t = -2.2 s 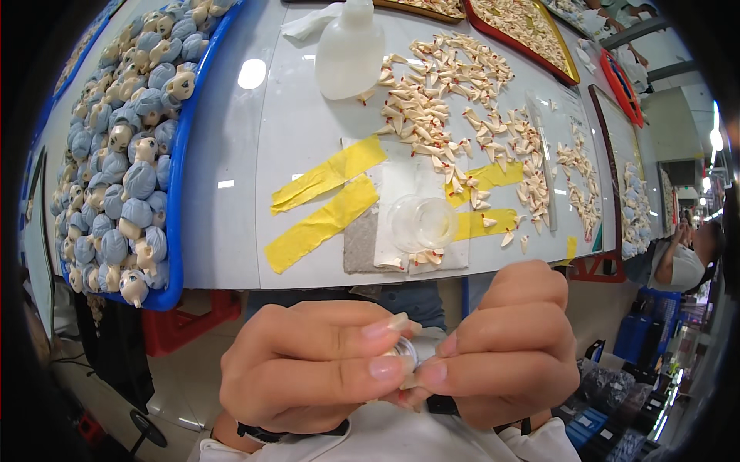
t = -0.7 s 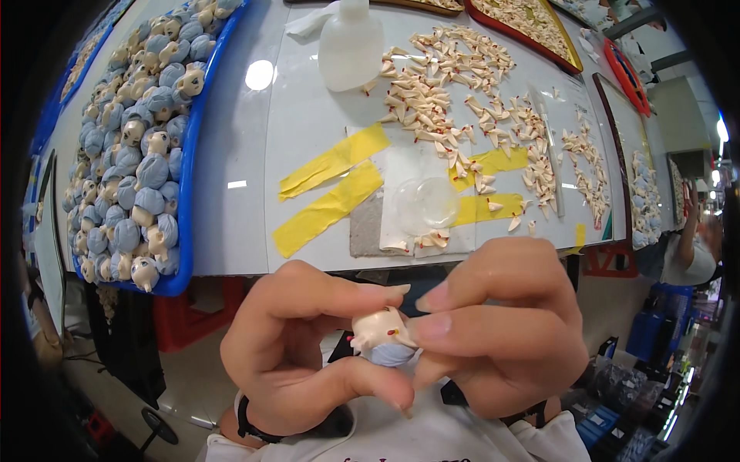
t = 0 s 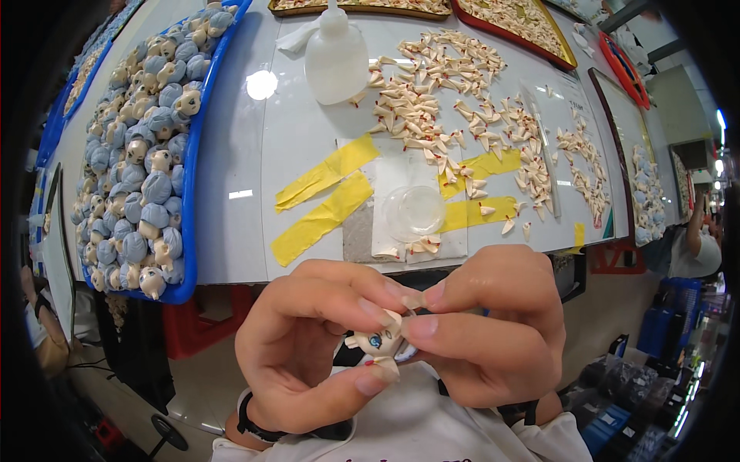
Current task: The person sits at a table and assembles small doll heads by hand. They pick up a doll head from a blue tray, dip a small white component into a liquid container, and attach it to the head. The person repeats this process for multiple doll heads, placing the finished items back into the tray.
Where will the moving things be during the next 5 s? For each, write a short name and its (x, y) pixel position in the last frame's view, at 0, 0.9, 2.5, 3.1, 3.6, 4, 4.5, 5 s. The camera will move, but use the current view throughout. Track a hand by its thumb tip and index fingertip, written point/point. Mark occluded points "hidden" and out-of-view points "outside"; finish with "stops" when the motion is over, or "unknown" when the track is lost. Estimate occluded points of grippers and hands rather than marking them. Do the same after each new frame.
blue-haired doll head: (382, 338) (401, 336) hidden hidden hidden hidden hidden hidden
small white pointed doll ear: (387, 367) (411, 356) hidden hidden hidden hidden hidden hidden
left hand: (384, 384)/(363, 311) (411, 365)/(376, 317) (107, 224)/(86, 192) (117, 183)/(119, 154) (108, 198)/(108, 174) (101, 192)/(108, 181) (76, 249)/(72, 223) (109, 193)/(101, 166)
right hand: (394, 336)/(422, 326) (421, 340)/(438, 352) (630, 190)/(632, 174) (611, 170)/(611, 162) (617, 163)/(617, 155) (629, 169)/(623, 160) (642, 177)/(640, 168) (629, 163)/(625, 156)

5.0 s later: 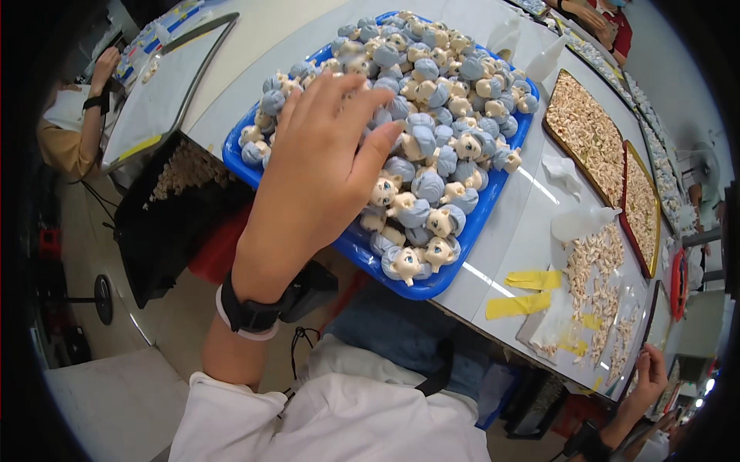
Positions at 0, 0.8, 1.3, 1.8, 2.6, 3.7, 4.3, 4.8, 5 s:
blue-haired doll head: hidden (327, 144) (505, 364) (508, 356) (528, 390) (509, 334) (502, 339) (510, 349) (520, 353)
small white pointed doll ear: hidden hidden (598, 343) (573, 342) (538, 393) (510, 346) (502, 348) hidden hidden
small white pointed doll ear: hidden hidden hidden hidden hidden (593, 314) (598, 346) (573, 339) (567, 335)
left hand: (386, 132)/(383, 94) (331, 165)/(337, 125) (509, 365)/(487, 335) (513, 391)/(521, 345) (522, 399)/(536, 376) (508, 365)/(516, 315) (503, 373)/(506, 314) (514, 383)/(506, 341) (518, 395)/(521, 367)
right hand: (646, 354)/(646, 349) (642, 362)/(642, 359) (601, 349)/(611, 339) (589, 339)/(593, 330) (527, 391)/(561, 389) (604, 321)/(608, 315) (611, 349)/(618, 339) (581, 344)/(588, 338) (576, 342)/(585, 338)

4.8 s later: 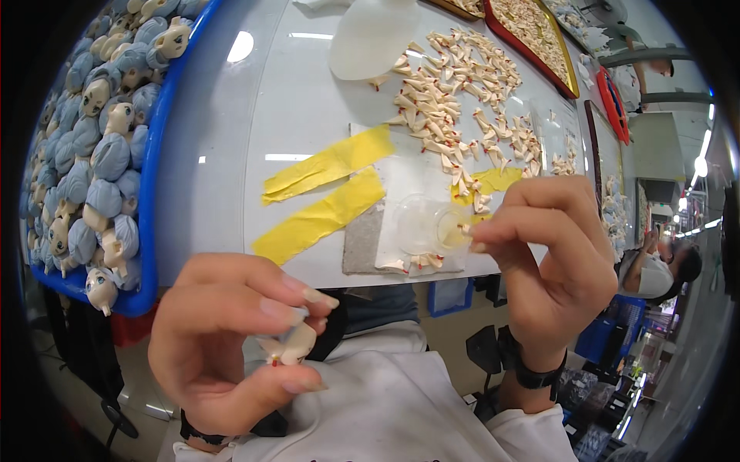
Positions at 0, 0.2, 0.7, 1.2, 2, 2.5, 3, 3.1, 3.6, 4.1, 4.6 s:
blue-haired doll head: (287, 340) (319, 334) (341, 352) (360, 358) (349, 367) (414, 383) (613, 229) hidden hidden hidden hidden
blue-haired doll head: hidden hidden hidden hidden hidden hidden hidden hidden hidden (46, 208) (128, 390)
small white pointed doll ear: (467, 230) (450, 230) (450, 227) (480, 329) (375, 370) hidden hidden hidden hidden hidden hidden
left hand: (323, 398)/(272, 327) (355, 405)/(322, 368) (373, 413)/(330, 307) (380, 427)/(347, 322) (369, 446)/(320, 325) (437, 400)/(420, 364) unknown
right hand: (491, 231)/(494, 224) (477, 232)/(486, 227) (479, 238)/(492, 230) (464, 351)/(503, 319) (399, 348)/(406, 368) (457, 430)/(486, 319) (615, 237)/(617, 226) (618, 240)/(620, 230) (560, 181)/(563, 171) (577, 174)/(577, 165) (601, 225)/(610, 209)

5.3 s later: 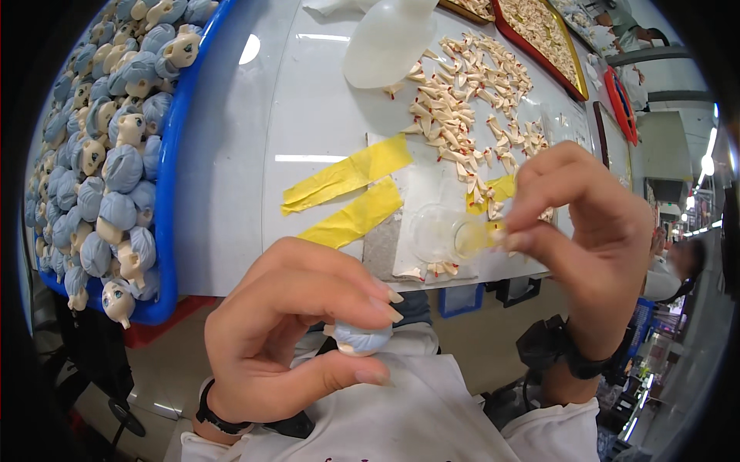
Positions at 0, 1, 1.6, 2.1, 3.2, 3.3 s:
blue-haired doll head: (361, 335) (423, 356) (343, 317) (359, 329) (363, 345) (367, 344)
small white pointed doll ear: (498, 237) (432, 366) (359, 335) (375, 345) hidden hidden
small white pointed doll ear: hidden hidden (513, 179) (512, 189) (467, 244) (464, 242)
left hand: (391, 385)/(364, 315) (419, 371)/(408, 335) (374, 346)/(337, 291) (387, 356)/(368, 304) (402, 397)/(362, 337) (402, 397)/(366, 340)
right hand: (514, 235)/(525, 214) (421, 346)/(451, 370) (533, 183)/(533, 168) (527, 189)/(532, 180) (503, 245)/(509, 237) (500, 244)/(506, 236)

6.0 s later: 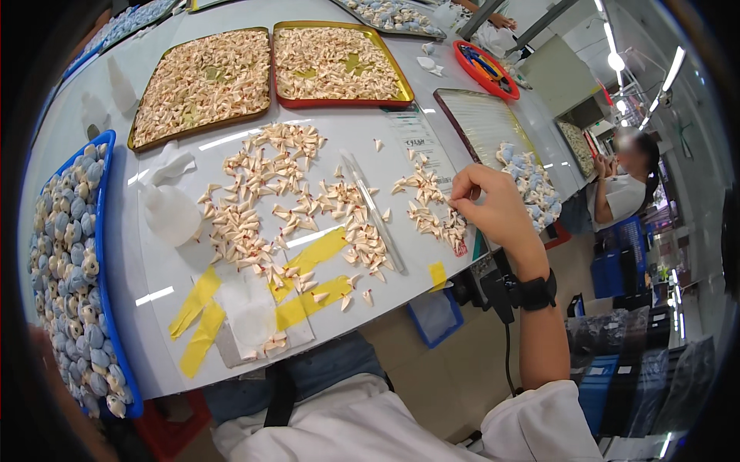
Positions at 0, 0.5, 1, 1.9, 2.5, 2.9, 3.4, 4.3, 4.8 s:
blue-haired doll head: hidden (131, 455) (213, 410) (204, 399) (257, 422) (271, 414) (212, 396) (204, 398) (202, 397)
small white pointed doll ear: hidden hidden hidden (295, 373) (283, 440) (280, 434) (222, 403) (213, 404) (210, 402)
right hand: (458, 201)/(461, 196) (465, 233)/(465, 220) (311, 314)/(296, 308) (283, 379)/(315, 347) (280, 442)/(291, 421) (282, 409)/(276, 423) (323, 269)/(310, 258) (350, 213)/(349, 208) (384, 214)/(375, 205)

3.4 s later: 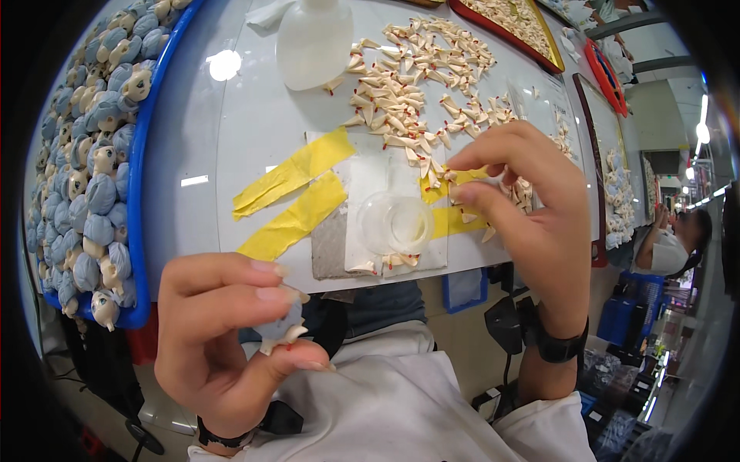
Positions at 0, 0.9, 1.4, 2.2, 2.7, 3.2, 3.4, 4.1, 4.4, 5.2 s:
blue-haired doll head: (279, 320) (264, 322) (260, 319) (265, 320) (273, 319) (290, 337) (286, 327) (353, 342) (358, 337) (623, 211)
small white pointed doll ear: (294, 334) (278, 333) (272, 330) (257, 337) hidden hidden hidden hidden hidden hidden
small white pointed doll ear: hidden hidden (540, 154) (562, 225) (504, 215) (411, 207) (427, 237) (381, 336) (380, 335) hidden
left hand: (328, 362)/(261, 297) (304, 352)/(255, 296) (299, 347)/(256, 293) (306, 361)/(250, 294) (328, 388)/(280, 339) (325, 387)/(273, 305) (328, 384)/(274, 287) (380, 422)/(317, 305) (389, 384)/(337, 296) unknown
right hand: (479, 188)/(475, 169) (528, 141)/(530, 136) (555, 159)/(551, 146) (580, 222)/(584, 207) (502, 225)/(529, 211) (449, 220)/(453, 218) (456, 236)/(461, 232) (383, 327)/(407, 334) (397, 358)/(427, 314) (622, 214)/(625, 200)

